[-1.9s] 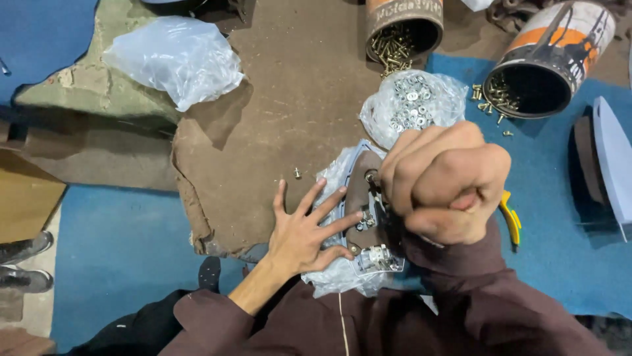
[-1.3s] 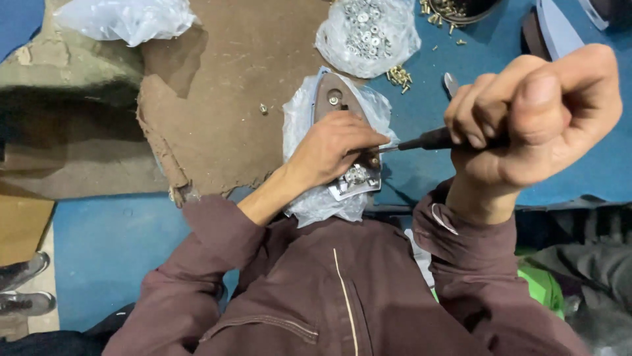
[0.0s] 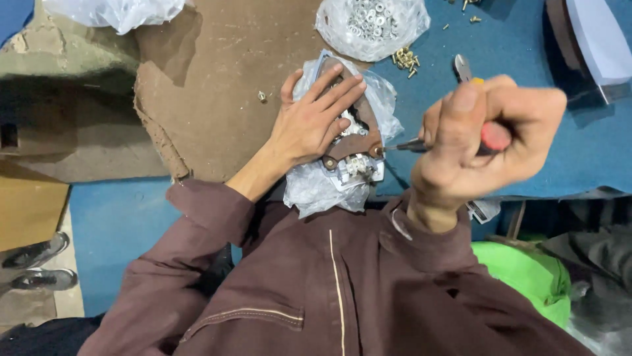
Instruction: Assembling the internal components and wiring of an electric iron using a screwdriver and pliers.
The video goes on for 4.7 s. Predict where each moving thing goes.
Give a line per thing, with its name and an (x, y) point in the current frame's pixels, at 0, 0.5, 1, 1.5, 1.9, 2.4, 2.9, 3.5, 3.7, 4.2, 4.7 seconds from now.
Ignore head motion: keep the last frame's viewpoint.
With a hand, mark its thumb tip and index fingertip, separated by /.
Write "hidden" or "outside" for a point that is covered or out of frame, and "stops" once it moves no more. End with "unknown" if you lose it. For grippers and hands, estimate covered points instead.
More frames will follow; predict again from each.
screwdriver with black and red handle: (427, 145) (373, 173) (408, 160) (362, 96) (378, 97) (379, 114) (352, 115) (424, 173) (370, 145) (366, 159) (471, 174)
light blue iron base with brown plate fitted: (351, 127) (341, 120) (337, 116) (332, 152) (324, 118) (323, 97) (328, 70) (348, 103) (340, 98) (349, 101) (350, 111)
left hand: (350, 123)/(362, 83) (328, 168)/(326, 163) (325, 165)/(324, 164) (321, 162)/(320, 135) (326, 159)/(330, 149) (327, 163)/(326, 154) (322, 132)/(323, 119) (340, 158)/(328, 115) (340, 154)/(333, 114) (336, 138)/(328, 118) (372, 167)/(363, 118)
right hand: (461, 91)/(475, 132) (422, 168)/(438, 177) (332, 175)/(374, 176) (333, 158)/(341, 134) (332, 149)/(348, 134) (373, 174)/(370, 153) (367, 154)/(361, 135) (359, 127)/(403, 166) (320, 168)/(347, 166) (302, 160)/(340, 156) (529, 193)/(593, 207)

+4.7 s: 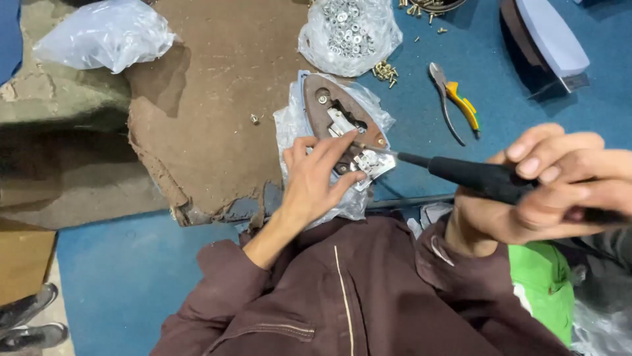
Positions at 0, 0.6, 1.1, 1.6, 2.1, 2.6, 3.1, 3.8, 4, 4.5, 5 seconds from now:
screwdriver with black and red handle: (459, 172) (456, 138) (429, 129) stops
light blue iron base with brown plate fitted: (341, 126) (348, 121) (359, 110) (359, 124) (360, 122) (346, 143) (476, 78) (498, 58) (498, 58) (503, 69) (503, 69)
left hand: (366, 176)/(353, 130) (376, 158)/(375, 162) (366, 112)/(354, 117) (365, 131)/(354, 133) (369, 137)/(360, 143) (361, 178)/(352, 177) (262, 161)/(252, 141) (239, 158)/(225, 137) (232, 158)/(218, 138) (143, 113)/(143, 104) outside
right hand: (512, 183)/(568, 189) (469, 173)/(482, 170) (374, 128)/(338, 140) (373, 130)/(352, 133) (399, 133)/(357, 130) (374, 111)/(316, 102) (482, 91)/(475, 41) (453, 88)/(483, 45) (455, 87)/(484, 43) (342, 168)/(341, 138) (336, 151)/(341, 135)

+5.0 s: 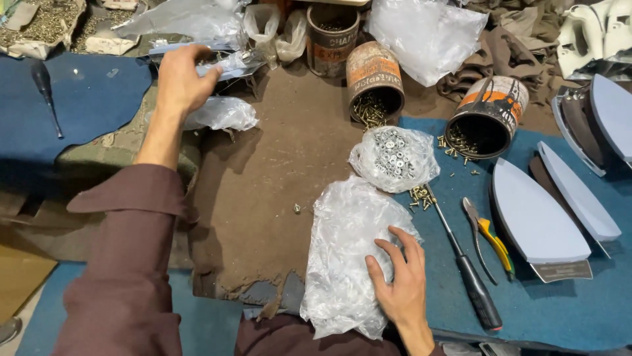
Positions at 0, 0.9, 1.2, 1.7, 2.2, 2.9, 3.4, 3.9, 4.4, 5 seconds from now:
light blue iron base: (219, 114) (195, 85) (350, 224) (368, 259) (351, 240) stops
cutting pliers with yellow-green handle: (485, 234) (485, 234) (485, 234) (485, 234) (485, 234) (485, 234) (475, 222) (464, 183) (418, 233) (398, 235)
left hand: (219, 76)/(212, 54) (190, 111)/(179, 122) (345, 262)/(332, 248) (335, 251)/(330, 224) (332, 245)/(333, 212) (329, 239)/(331, 210) (327, 237)/(329, 211) (324, 235)/(325, 214) (326, 233)/(327, 213) (326, 230)/(327, 209)
right hand: (369, 259)/(374, 244) (390, 278)/(390, 271) (376, 275)/(366, 258) (376, 227)/(378, 220) (355, 301)/(352, 285) (398, 240)/(405, 212) (462, 238)/(477, 241) (485, 200)/(480, 195) (432, 220)/(423, 233) (392, 221)/(407, 238)

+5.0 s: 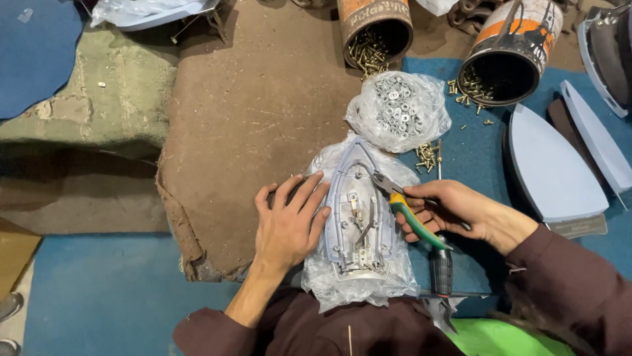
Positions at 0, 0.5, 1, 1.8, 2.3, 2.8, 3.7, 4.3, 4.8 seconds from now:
cutting pliers with yellow-green handle: (407, 206) (402, 193) (404, 215) (415, 216) (400, 200) (386, 193) (387, 196) (385, 175) (400, 185)
right hand: (400, 191)/(418, 209) (401, 195)/(428, 215) (396, 192)/(426, 209) (400, 202)/(422, 225) (393, 176)/(426, 194) (373, 175)/(405, 181) (371, 177)/(396, 208) (362, 163)/(391, 183) (409, 192)/(429, 208)

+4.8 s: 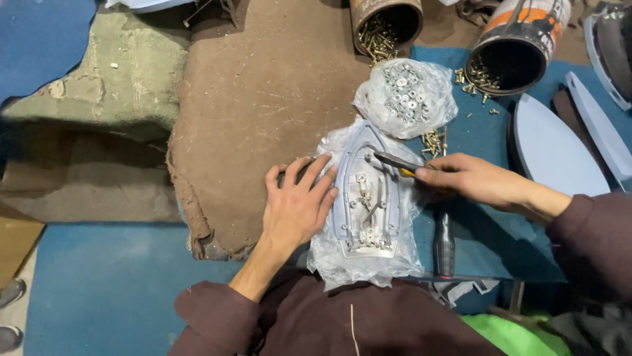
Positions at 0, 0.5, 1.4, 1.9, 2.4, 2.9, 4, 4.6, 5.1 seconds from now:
cutting pliers with yellow-green handle: (407, 168) (498, 183) (497, 189) stops
brown cast weight plate: hidden hidden hidden hidden outside (373, 177) (373, 191) stops
right hand: (416, 174)/(435, 191) (477, 205)/(496, 195) outside outside outside (393, 164)/(396, 162) (391, 243)/(403, 186) stops

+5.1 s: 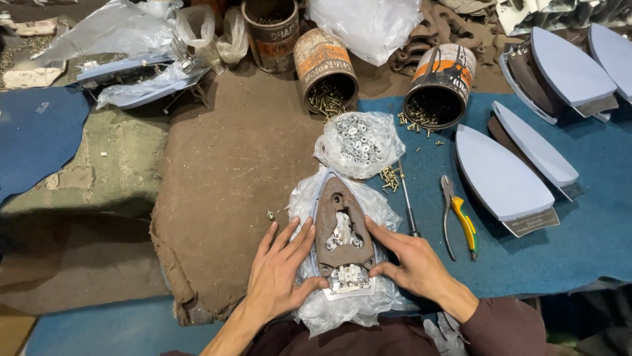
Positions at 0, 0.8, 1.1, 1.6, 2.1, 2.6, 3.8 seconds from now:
screwdriver with black and red handle: (413, 225) (424, 213) (440, 232) (433, 231) stops
left hand: (329, 283)/(315, 226) (334, 284)/(314, 226) (332, 286)/(316, 221) (331, 280)/(317, 224) (330, 282)/(315, 223) (315, 231)/(314, 211) (407, 189)/(413, 183)
right hand: (366, 279)/(366, 218) (403, 275)/(389, 227) (379, 255)/(386, 206) (372, 275)/(368, 215) (371, 275)/(368, 215) (384, 275)/(371, 230) (422, 193)/(421, 189)

